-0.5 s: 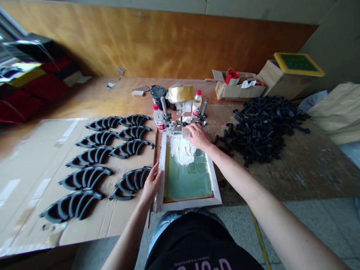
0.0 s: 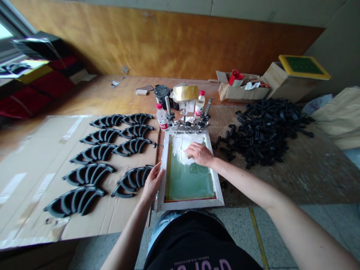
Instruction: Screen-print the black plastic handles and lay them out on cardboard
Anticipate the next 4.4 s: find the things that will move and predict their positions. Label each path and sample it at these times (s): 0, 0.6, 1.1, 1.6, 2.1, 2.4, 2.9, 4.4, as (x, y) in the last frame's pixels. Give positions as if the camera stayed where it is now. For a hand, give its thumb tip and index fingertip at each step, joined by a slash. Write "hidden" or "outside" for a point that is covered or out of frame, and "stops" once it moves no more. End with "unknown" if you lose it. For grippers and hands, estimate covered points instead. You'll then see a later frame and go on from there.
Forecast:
screen-printing frame with green mesh: (190, 170) (192, 156) (200, 133) (200, 133) (200, 133) (200, 133) (200, 133) (191, 171)
small ink-covered squeegee: (190, 152) (190, 120) stops
nested bunch of black plastic handles: (136, 178) (136, 178) (136, 178) (116, 182) (116, 177) (118, 160) (129, 163) (129, 163)
black plastic handle: (121, 194) (121, 194) (121, 194) (121, 194) (113, 190) (113, 169) (117, 173) (117, 173)
black plastic handle: hidden hidden (185, 157) (109, 212) (105, 211) (105, 211) (111, 210) (137, 187)
left hand: (165, 169)/(162, 164) (144, 145)/(156, 144) (170, 161)/(177, 164) (111, 208)/(119, 219) (127, 189)/(124, 188) (124, 172)/(119, 170) (122, 216)/(127, 210) (159, 161)/(161, 159)
right hand: (192, 157)/(189, 158) (210, 121)/(209, 117) (189, 161)/(189, 160) (139, 184)/(140, 179) (137, 181)/(142, 179) (134, 171)/(136, 166) (210, 144)/(211, 140) (212, 135)/(212, 129)

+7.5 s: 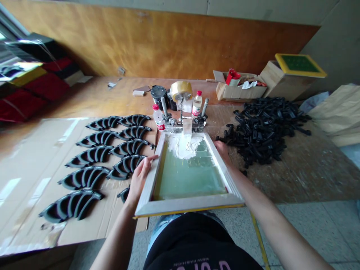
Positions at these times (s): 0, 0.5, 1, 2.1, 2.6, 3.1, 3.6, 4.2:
screen-printing frame with green mesh: (188, 170) (187, 169) (187, 170) (185, 134) (185, 134) (188, 147) (187, 170) (188, 169)
small ink-covered squeegee: (187, 126) (185, 151) (186, 157) (187, 120) (187, 120) (187, 120) (186, 141) (187, 157)
left hand: (150, 159)/(157, 157) (162, 171)/(160, 166) (162, 171)/(159, 165) unknown
right hand: (212, 142)/(208, 140) (188, 152)/(186, 154) (186, 158)/(183, 157) (212, 157)/(205, 156) (200, 153)/(201, 153) (194, 155)/(197, 165) (187, 145)/(185, 145) (187, 158)/(184, 157)

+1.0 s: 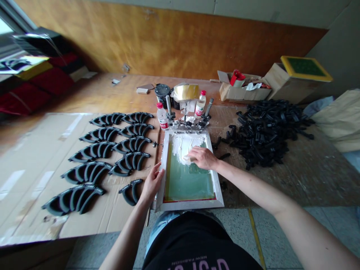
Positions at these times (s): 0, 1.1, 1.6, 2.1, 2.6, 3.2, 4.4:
screen-printing frame with green mesh: (190, 170) (190, 134) (190, 134) (191, 147) (189, 169) (190, 169) (191, 134)
small ink-covered squeegee: (190, 157) (192, 120) (192, 120) (192, 120) (190, 141) (190, 156) (190, 117)
black plastic handle: hidden hidden (204, 150) hidden hidden hidden (107, 207)
right hand: (189, 157)/(186, 157) (214, 157)/(207, 156) (202, 154)/(203, 154) (197, 155)/(200, 165) (189, 145)/(188, 144) (190, 158)/(186, 156) (226, 165)/(227, 167)

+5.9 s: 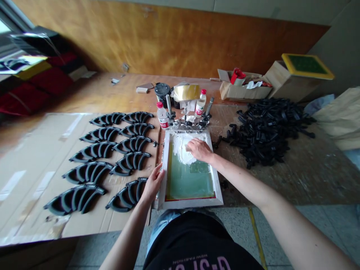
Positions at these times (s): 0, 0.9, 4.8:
screen-printing frame with green mesh: (190, 169) (193, 163) (82, 139)
small ink-covered squeegee: (190, 147) (192, 123) hidden
large cardboard sheet: (76, 175) (76, 175) outside
left hand: (165, 170)/(163, 164) (147, 151)/(158, 150) unknown
right hand: (191, 149)/(190, 150) (207, 122)/(207, 116) outside

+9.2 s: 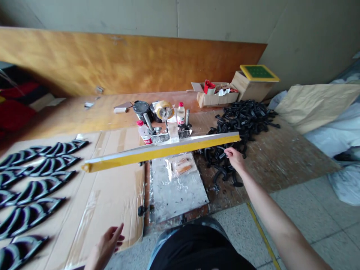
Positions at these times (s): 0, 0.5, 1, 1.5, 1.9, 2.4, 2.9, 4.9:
screen-printing frame with green mesh: (166, 149) (166, 149) (171, 146) (177, 167) (181, 180) (181, 180) (180, 173) (181, 180)
small ink-covered squeegee: (173, 131) (173, 131) (173, 131) (173, 131) (176, 151) (177, 167) (174, 137) (174, 137)
black plastic handle: (223, 154) (210, 151) (177, 166) hidden hidden hidden hidden (121, 204)
left hand: (126, 222)/(120, 234) (145, 197)/(143, 203) (127, 154)/(131, 159) unknown
right hand: (227, 153)/(224, 152) (207, 151)/(206, 149) (179, 169)/(175, 166) (199, 146)/(197, 142) (177, 154)/(176, 153) (181, 168)/(178, 170) (194, 132)/(192, 128) unknown

